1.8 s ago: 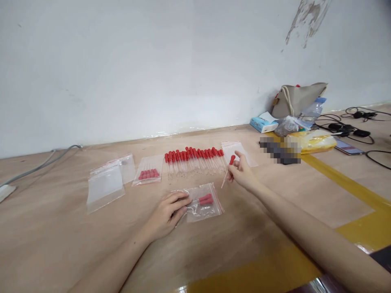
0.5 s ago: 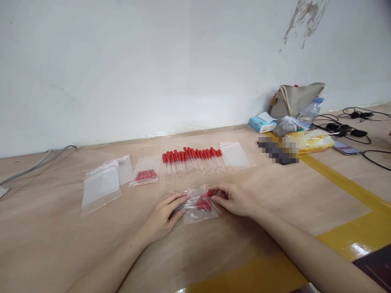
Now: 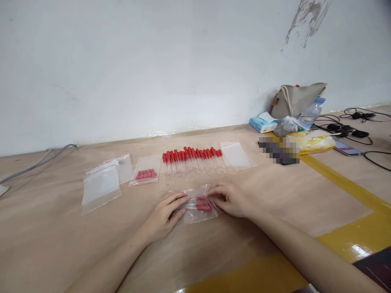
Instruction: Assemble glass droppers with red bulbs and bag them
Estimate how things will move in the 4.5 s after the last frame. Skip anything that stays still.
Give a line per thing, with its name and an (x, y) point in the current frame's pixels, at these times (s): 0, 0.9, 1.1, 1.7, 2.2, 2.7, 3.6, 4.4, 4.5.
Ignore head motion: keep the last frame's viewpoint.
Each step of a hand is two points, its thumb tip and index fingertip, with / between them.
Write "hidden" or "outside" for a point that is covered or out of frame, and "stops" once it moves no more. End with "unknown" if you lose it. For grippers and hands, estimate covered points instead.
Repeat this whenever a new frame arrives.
glass dropper with red bulb: hidden (218, 155) (223, 160) (218, 180) (204, 198) (199, 193) hidden hidden hidden
glass dropper with red bulb: hidden hidden hidden hidden hidden hidden (221, 160) (224, 179) (225, 179)
left hand: (183, 209)/(192, 198) (183, 209)/(192, 199) (184, 209)/(190, 200) (184, 211)/(182, 205) (185, 213)/(186, 196) (182, 208)/(185, 197) (185, 214)/(192, 199) (184, 214)/(187, 206) (185, 214)/(190, 201)
right hand: (213, 199)/(206, 198) (218, 155)/(218, 148) (222, 160)/(224, 147) (219, 178)/(224, 176) (209, 200)/(206, 197) (212, 186)/(210, 188) (221, 158)/(222, 155) (221, 179)/(230, 168) (222, 180)/(229, 168)

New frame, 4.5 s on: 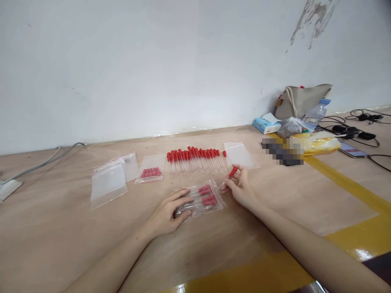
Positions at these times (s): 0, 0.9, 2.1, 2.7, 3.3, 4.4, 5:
clear zip bag: (202, 199) (202, 199) (202, 201) (205, 191) (155, 183) (149, 170) (149, 170)
clear zip bag: (240, 155) (240, 155) (240, 155) (240, 155) (240, 155) (221, 222) (182, 207)
glass dropper with red bulb: (228, 178) (224, 182) (201, 198) hidden hidden hidden hidden
left hand: (189, 212)/(194, 200) (189, 213)/(199, 203) (189, 213)/(200, 204) (182, 197)/(182, 185) (158, 176)/(153, 168) (183, 213)/(185, 186) (174, 210)/(179, 196)
right hand: (225, 180)/(233, 168) (224, 180)/(230, 173) (216, 184)/(219, 182) (221, 180)/(216, 180) (225, 180)/(225, 182) (217, 209)/(221, 210) (223, 158)/(228, 155)

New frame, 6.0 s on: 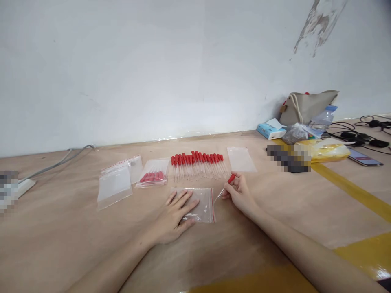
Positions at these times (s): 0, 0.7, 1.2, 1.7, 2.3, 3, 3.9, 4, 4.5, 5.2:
clear zip bag: (197, 205) (197, 199) (203, 201) (202, 198) (204, 199) stops
glass dropper with red bulb: (226, 186) (212, 205) (216, 201) (212, 204) (208, 207) stops
glass dropper with red bulb: hidden hidden hidden hidden hidden (234, 163) (236, 183) (232, 186) (216, 196) (207, 205)
left hand: (194, 222)/(200, 201) (198, 216)/(200, 199) (191, 219)/(197, 200) (193, 219)/(198, 202) (191, 216)/(199, 208) (190, 215)/(199, 209) (190, 216)/(200, 209) (190, 215)/(199, 209) (190, 216)/(196, 199) (190, 216)/(200, 211)
right hand: (225, 183)/(231, 173) (219, 208)/(222, 203) (223, 199)/(224, 201) (218, 196)/(219, 200) (229, 170)/(229, 169) (232, 164)/(235, 151) (234, 181)/(242, 177) (230, 184)/(238, 180) (223, 197)/(217, 192) (227, 166)/(226, 163)

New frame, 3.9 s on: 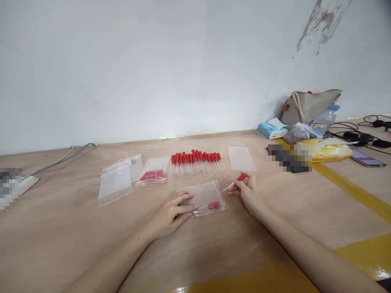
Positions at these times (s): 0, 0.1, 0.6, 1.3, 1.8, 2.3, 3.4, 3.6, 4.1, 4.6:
glass dropper with red bulb: (235, 182) (231, 185) (216, 195) (206, 203) (206, 203) (206, 203) hidden hidden hidden hidden
glass dropper with red bulb: hidden hidden hidden hidden (230, 159) (235, 178) (204, 201) stops
glass dropper with red bulb: hidden hidden hidden hidden hidden hidden (218, 164) (218, 164) (220, 161) (236, 175)
left hand: (189, 214)/(199, 208) (189, 213)/(198, 207) (189, 213)/(196, 197) (189, 214)/(199, 209) (191, 215)/(198, 207) (190, 214)/(196, 208) (189, 214)/(199, 206) (190, 215)/(199, 205) (190, 215)/(199, 204) (190, 215)/(198, 202)
right hand: (234, 180)/(242, 176) (229, 183)/(238, 179) (222, 196)/(217, 191) (227, 165)/(226, 162) (225, 159)/(228, 154) (231, 178)/(241, 165) (227, 175)/(226, 173) (223, 164)/(224, 161) (219, 164)/(219, 162) (234, 176)/(242, 162)

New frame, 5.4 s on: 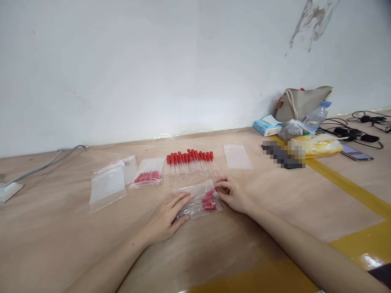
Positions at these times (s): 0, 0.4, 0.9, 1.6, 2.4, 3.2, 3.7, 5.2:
clear zip bag: (200, 199) (201, 200) (199, 200) (200, 201) (198, 202) (223, 186) (229, 158) (228, 157)
clear zip bag: (108, 189) (108, 189) (108, 189) (108, 189) (108, 189) (108, 189) (108, 189) (207, 213)
glass dropper with red bulb: (214, 162) (214, 162) (217, 168) (222, 178) (198, 193) hidden hidden hidden
left hand: (187, 216)/(193, 196) (187, 216)/(195, 200) (188, 217)/(195, 201) (187, 216)/(195, 199) (187, 216)/(194, 196) (187, 216)/(193, 199) (187, 216)/(194, 202) (190, 244)/(201, 213)
right hand: (217, 193)/(213, 190) (220, 171)/(219, 169) unknown

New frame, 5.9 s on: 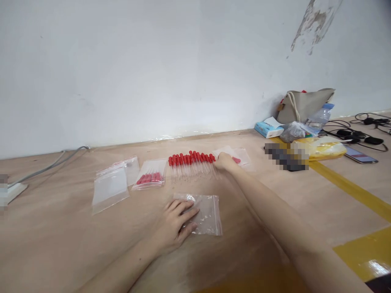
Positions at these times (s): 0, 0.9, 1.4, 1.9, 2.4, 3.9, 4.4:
clear zip bag: (202, 214) (205, 211) (206, 209) (202, 208) (201, 208) (205, 202) (202, 201)
glass dropper with red bulb: (216, 165) (234, 184) (221, 201) (204, 212) (203, 212) (207, 208) (206, 209)
glass dropper with red bulb: hidden hidden hidden hidden hidden (232, 179) (212, 199)
left hand: (194, 224)/(201, 210) (192, 220)/(201, 207) (196, 226)/(200, 207) (197, 223)/(201, 206) (196, 220)/(198, 197) (190, 216)/(198, 207) (190, 215)/(197, 199)
right hand: (213, 164)/(215, 162) (231, 182)/(239, 172) (225, 200)/(228, 196) (216, 212)/(213, 204) (215, 212)/(217, 208) (229, 177)/(236, 168) (219, 199)/(219, 198)

